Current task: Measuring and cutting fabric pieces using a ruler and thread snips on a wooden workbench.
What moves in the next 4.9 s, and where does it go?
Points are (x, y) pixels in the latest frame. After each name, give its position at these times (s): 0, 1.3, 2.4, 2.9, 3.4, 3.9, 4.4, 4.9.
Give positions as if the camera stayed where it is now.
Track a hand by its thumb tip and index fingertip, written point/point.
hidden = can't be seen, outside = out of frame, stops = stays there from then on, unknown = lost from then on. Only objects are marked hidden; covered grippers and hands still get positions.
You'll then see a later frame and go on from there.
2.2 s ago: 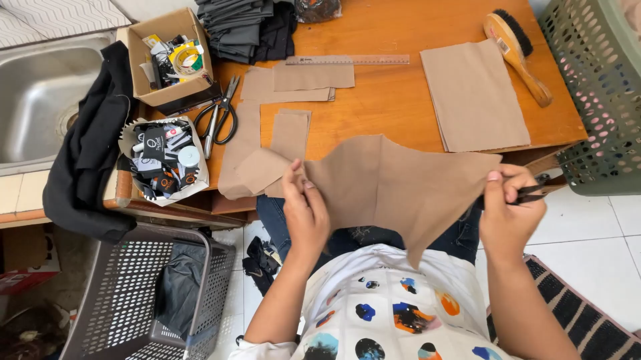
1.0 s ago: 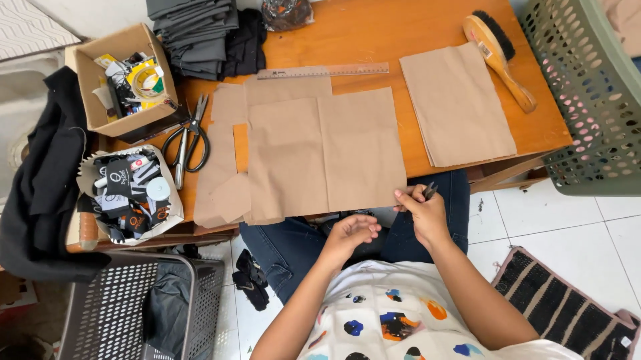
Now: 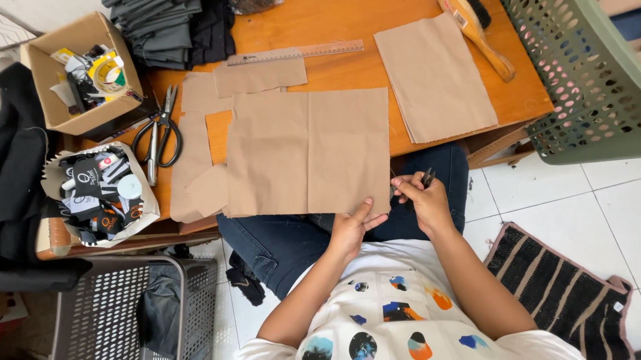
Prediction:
small black thread snips: (428, 179) (418, 202) (404, 231) (402, 231) (402, 234) stops
left hand: (373, 198)/(370, 191) (376, 207)/(369, 199) (395, 204)/(384, 197) (395, 210)/(387, 203) (394, 214)/(383, 202) stops
right hand: (394, 181)/(421, 192) (390, 206)/(416, 217) (408, 216)/(392, 229) (407, 212)/(393, 228) stops

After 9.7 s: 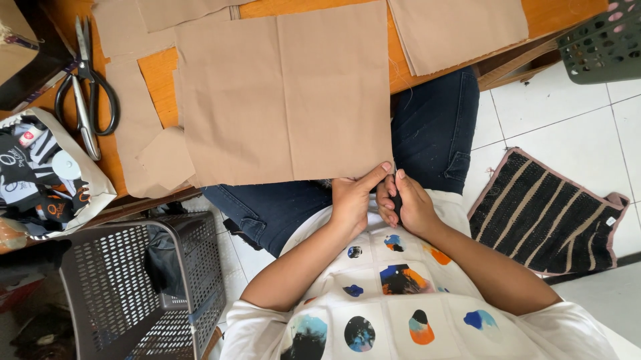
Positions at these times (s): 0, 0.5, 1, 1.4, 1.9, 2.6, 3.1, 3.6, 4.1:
small black thread snips: (397, 195) (397, 195) (396, 195) (398, 194) (398, 194) (396, 195) (396, 194) (413, 178) (415, 174)
left hand: (393, 166)/(377, 154) (393, 169)/(378, 157) (394, 169)/(378, 157) (393, 170)/(379, 158) (393, 168)/(377, 155) (393, 170)/(377, 156) (392, 171)/(377, 156) (380, 161)/(382, 176) (358, 152)/(368, 179)
right hand: (400, 169)/(390, 193) (401, 168)/(391, 194) (400, 168)/(392, 194) (400, 166)/(392, 192) (401, 167)/(391, 192) (400, 166)/(391, 192) (400, 166)/(391, 191) (411, 162)/(396, 167) (407, 160)/(394, 161)

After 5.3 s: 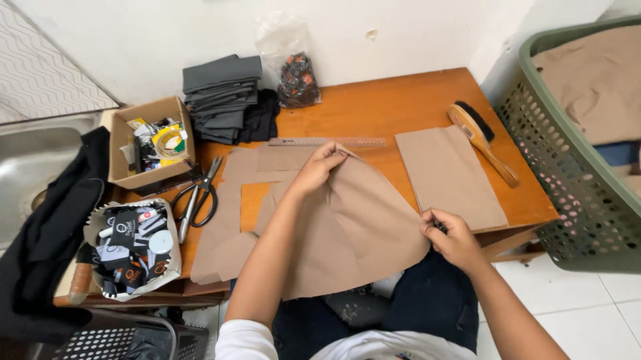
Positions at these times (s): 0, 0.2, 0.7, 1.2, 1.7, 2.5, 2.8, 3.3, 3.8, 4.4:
tan fabric piece with center crease: (346, 228) (332, 225) (325, 206) (326, 200) (330, 202) (330, 204) (330, 204) (329, 200) stops
small black thread snips: (439, 226) (404, 187) (352, 145) (354, 144) (354, 149) (355, 141) (355, 137) (359, 138) (363, 148) (351, 159)
left hand: (347, 154)/(349, 155) (332, 172)/(329, 152) (323, 148)/(320, 147) (320, 144)/(320, 144) (327, 145)/(326, 138) (319, 147)/(324, 142) (322, 143)/(324, 145) (325, 151)/(316, 149) (325, 141)/(326, 138) (324, 138)/(325, 138)
right hand: (425, 228)/(421, 228) (393, 195)/(395, 198) (337, 152)/(336, 151) (341, 152)/(341, 150) (340, 155)/(337, 151) (341, 146)/(340, 146) (342, 141)/(342, 144) (347, 135)/(350, 144) (359, 132)/(352, 137) (346, 142)/(343, 160)

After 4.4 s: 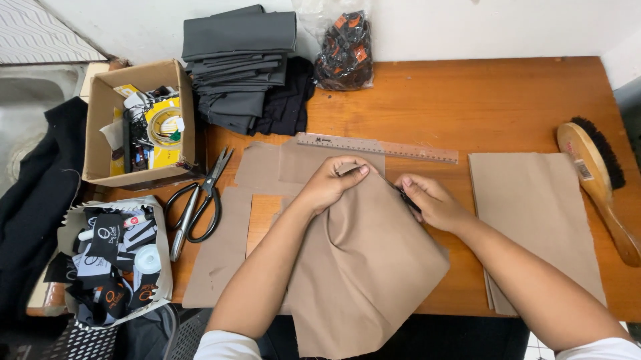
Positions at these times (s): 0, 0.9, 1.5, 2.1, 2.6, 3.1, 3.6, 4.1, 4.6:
left hand: (376, 170)/(376, 168) (377, 185)/(367, 169) (379, 187)/(373, 172) (380, 188)/(374, 174) (380, 187)/(374, 175) (380, 188)/(374, 174) (377, 180)/(376, 173) (380, 184)/(381, 179) (382, 183)/(381, 176)
right hand: (406, 176)/(395, 199) (405, 190)/(393, 198) (393, 189)/(384, 186) (383, 186)/(378, 181) (390, 185)/(374, 196) (393, 182)/(378, 199) (394, 186)/(385, 182) (396, 190)/(381, 199) (398, 185)/(383, 206)

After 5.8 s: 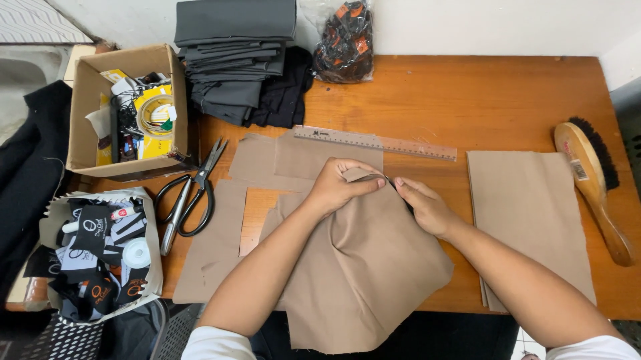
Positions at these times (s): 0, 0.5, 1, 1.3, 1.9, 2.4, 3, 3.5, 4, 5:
left hand: (384, 184)/(383, 173) (385, 184)/(384, 172) (385, 186)/(384, 174) (371, 171)/(374, 160) (371, 177)/(370, 174) (380, 184)/(380, 180) (380, 194)/(380, 183) stops
right hand: (385, 181)/(377, 178) (389, 181)/(371, 191) (393, 178)/(374, 197) (395, 173)/(373, 191) (403, 179)/(390, 203) (401, 180)/(385, 203) (399, 183)/(381, 202) (398, 186)/(383, 206) (394, 182)/(382, 209) (391, 180)/(375, 203)

